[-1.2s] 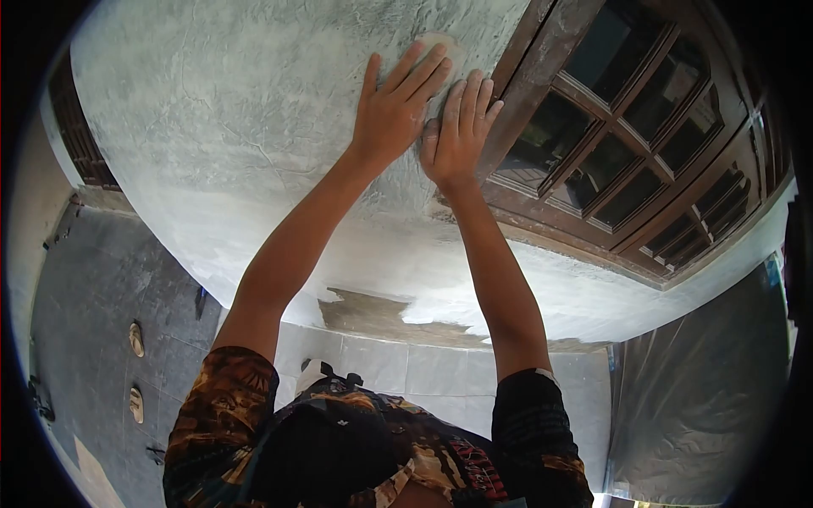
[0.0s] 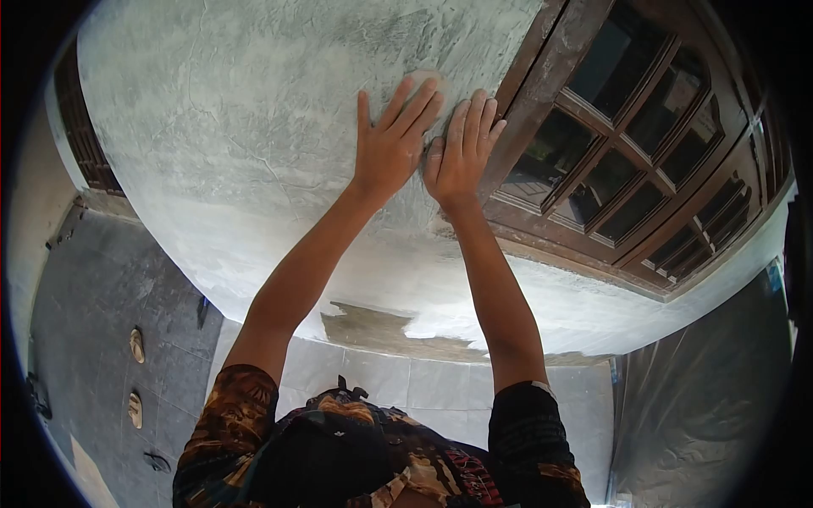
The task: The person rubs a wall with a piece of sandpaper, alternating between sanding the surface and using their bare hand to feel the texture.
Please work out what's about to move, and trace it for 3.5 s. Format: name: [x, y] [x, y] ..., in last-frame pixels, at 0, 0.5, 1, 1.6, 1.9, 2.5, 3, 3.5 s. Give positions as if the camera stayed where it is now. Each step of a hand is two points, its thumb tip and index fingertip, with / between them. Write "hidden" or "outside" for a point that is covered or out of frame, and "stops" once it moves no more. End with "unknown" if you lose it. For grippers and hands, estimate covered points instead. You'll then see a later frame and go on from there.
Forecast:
round beige sandpaper piece: [423, 89] [431, 87] [427, 86] [399, 132] [400, 130] [411, 118] [430, 70] [413, 113]
left hand: [419, 125]/[438, 97] [426, 128]/[444, 101] [420, 126]/[438, 97] [397, 162]/[412, 136] [405, 161]/[416, 134] [409, 152]/[424, 127] [424, 110]/[447, 78] [416, 142]/[435, 118]
right hand: [440, 140]/[460, 102] [440, 140]/[458, 104] [439, 141]/[458, 106] [441, 137]/[460, 101] [442, 140]/[460, 104] [443, 139]/[458, 105] [441, 137]/[457, 102] [450, 126]/[461, 90]

